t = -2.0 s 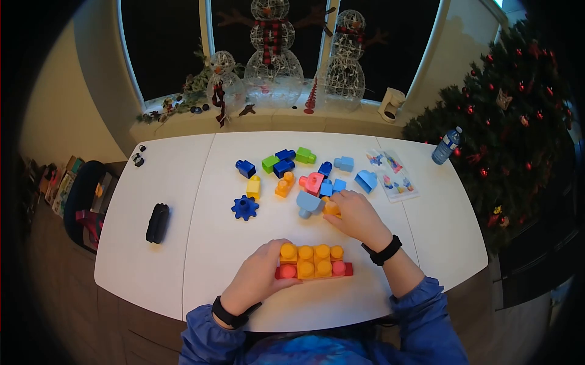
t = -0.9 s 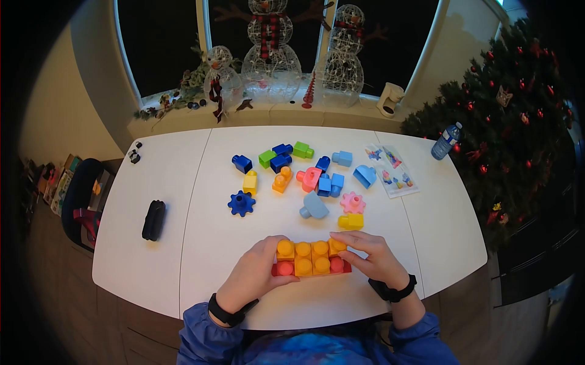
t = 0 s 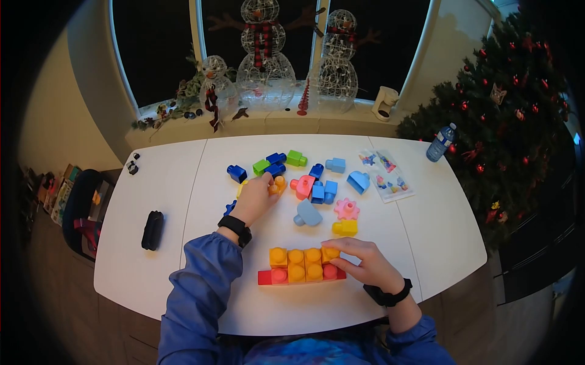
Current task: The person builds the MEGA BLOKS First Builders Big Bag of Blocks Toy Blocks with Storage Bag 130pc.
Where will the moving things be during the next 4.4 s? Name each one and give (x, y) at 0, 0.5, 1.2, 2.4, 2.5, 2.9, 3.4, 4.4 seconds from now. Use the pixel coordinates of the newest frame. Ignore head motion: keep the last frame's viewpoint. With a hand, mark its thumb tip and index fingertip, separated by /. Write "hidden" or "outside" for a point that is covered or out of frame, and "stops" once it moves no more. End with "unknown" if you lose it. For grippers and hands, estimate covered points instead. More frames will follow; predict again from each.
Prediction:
orange two-stud block: (277, 185) (300, 230) (304, 255) (303, 255) (303, 250) stops
gray-blue block with peg: (307, 214) (307, 214) (307, 214) (307, 214) (307, 214) (307, 214) (303, 214) (287, 267)
left hand: (275, 195)/(270, 185) (287, 240)/(290, 222) (295, 275)/(299, 243) (281, 284)/(277, 240) (282, 280)/(278, 237) (282, 276)/(278, 234) (282, 278)/(277, 236) (284, 280)/(281, 259)
right hand: (333, 262)/(324, 244) (332, 258)/(328, 228) (322, 263)/(316, 246) (335, 261)/(332, 243) (334, 256)/(331, 239) (335, 235)/(330, 220) (317, 221)/(301, 199) (327, 262)/(320, 242)

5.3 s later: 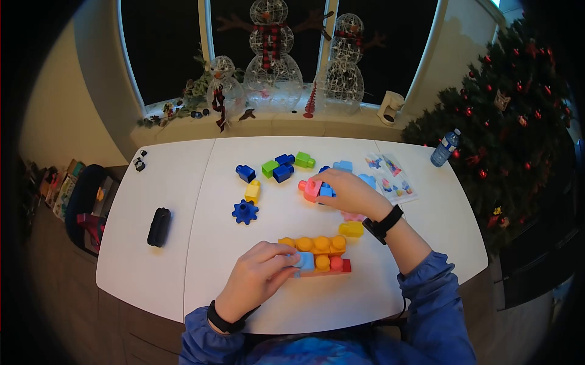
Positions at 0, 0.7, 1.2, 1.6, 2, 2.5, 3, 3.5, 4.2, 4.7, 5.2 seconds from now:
pink block with peg: (311, 190) (330, 195) (331, 255) (334, 262) (331, 260) stops
yellow block: (252, 192) (252, 192) (252, 192) (252, 192) (252, 192) (252, 192) (255, 187) (269, 200) (285, 241) stops
left hand: (293, 273)/(296, 259) (293, 273)/(296, 260) (295, 275)/(294, 257) (294, 274)/(294, 256) (293, 272)/(294, 256) (291, 272)/(295, 257) (261, 191)/(252, 178) (269, 211)/(264, 190) (280, 253)/(279, 234) (302, 270)/(285, 226) (299, 270)/(285, 229)
right hand: (319, 200)/(314, 181) (330, 213)/(329, 177) (322, 273)/(340, 242) (323, 276)/(346, 253) (322, 273)/(342, 254) (333, 263)/(337, 250) (332, 261)/(337, 250) (332, 262)/(339, 252) (331, 261)/(339, 253) (333, 262)/(339, 253) (322, 173)/(331, 166)

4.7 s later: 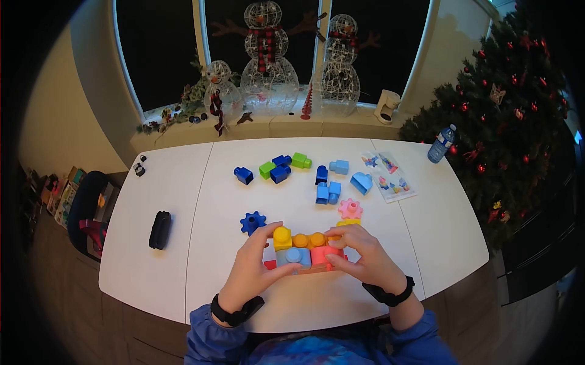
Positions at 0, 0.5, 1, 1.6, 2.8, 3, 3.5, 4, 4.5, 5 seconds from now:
yellow block: (348, 223) (348, 223) (348, 223) (348, 223) (348, 223) (348, 223) (348, 223) (348, 223) (348, 216) (337, 233)
dark blue block: (321, 175) (321, 174) (306, 183) (301, 236) stops
dark blue block: (280, 172) (280, 172) (280, 172) (280, 172) (278, 178) (284, 179) (320, 229) (320, 234) stops
right hand: (329, 258)/(335, 249) (318, 173)/(327, 165) (310, 189)/(310, 168) (310, 244)/(301, 226) (288, 180)/(284, 170) (291, 178)/(287, 170) (328, 231)/(325, 216) (336, 223)/(333, 217) (351, 226)/(344, 207) (341, 244)/(335, 223)

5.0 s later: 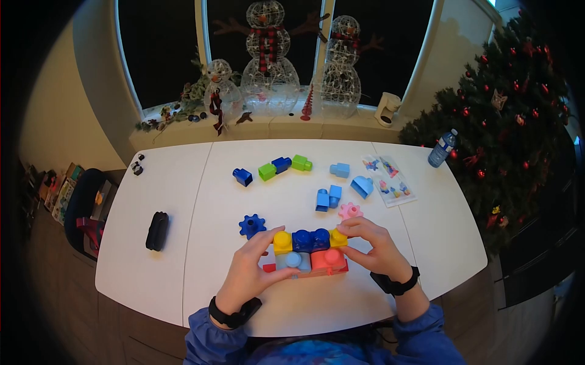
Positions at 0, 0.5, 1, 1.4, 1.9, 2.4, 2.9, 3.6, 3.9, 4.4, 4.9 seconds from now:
green block: (267, 172) (267, 172) (267, 172) (267, 172) (267, 172) (274, 171) (277, 190) (283, 236) stops
left hand: (296, 272)/(283, 228) (297, 273)/(283, 228) (296, 273)/(284, 228) (296, 273)/(284, 228) (267, 202)/(263, 184) (271, 176)/(269, 166) (270, 203)/(274, 180) (275, 249)/(276, 225) (282, 253)/(277, 221) stops
right hand: (342, 250)/(337, 228) (339, 246)/(337, 230) (336, 247)/(337, 231) (336, 247)/(337, 230) (337, 246)/(337, 229) (337, 247)/(338, 228) (338, 246)/(338, 230) (337, 246)/(338, 229) (340, 245)/(338, 230) (304, 168)/(295, 161) (292, 175)/(282, 168)

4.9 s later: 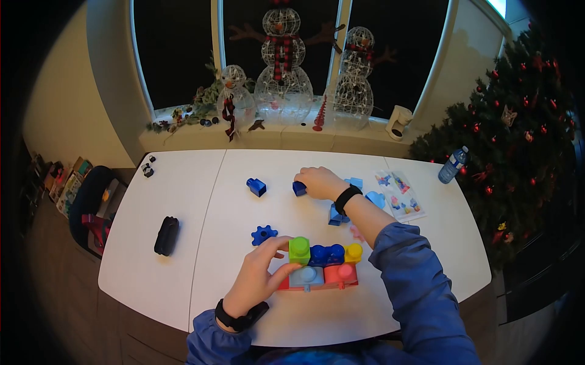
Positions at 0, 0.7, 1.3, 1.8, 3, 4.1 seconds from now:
dark blue block: (299, 187) (323, 250) stops
dark blue block: (256, 187) (256, 187) (256, 187) (259, 187) (341, 245) (336, 244)
left hand: (298, 265)/(292, 240) (299, 265)/(292, 240) (277, 237)/(270, 210) (263, 196)/(254, 177) (308, 269)/(306, 233) (305, 262)/(297, 237)
right hand: (306, 188)/(296, 181) (323, 261)/(310, 234) (355, 263)/(353, 241) (355, 262)/(353, 243) (341, 260)/(342, 238) (323, 179)/(315, 174)

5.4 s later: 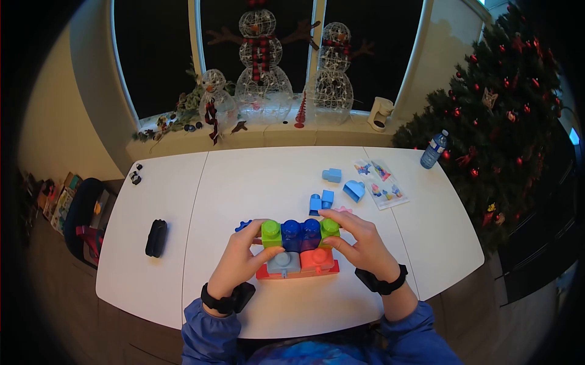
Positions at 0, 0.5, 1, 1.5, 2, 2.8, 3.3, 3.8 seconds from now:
medium blue block: (327, 199) (327, 199) (327, 203) (332, 200) (307, 190) (293, 223) stops
left hand: (283, 250)/(274, 229) (289, 255)/(270, 212) (291, 262)/(273, 221) (290, 262)/(275, 222) stops
right hand: (322, 243)/(322, 210) (326, 240)/(325, 208) (332, 207)/(321, 199) (334, 204)/(328, 198) (313, 206)/(310, 167) (311, 213)/(298, 186) (315, 214)/(307, 202) (323, 201)/(320, 193)

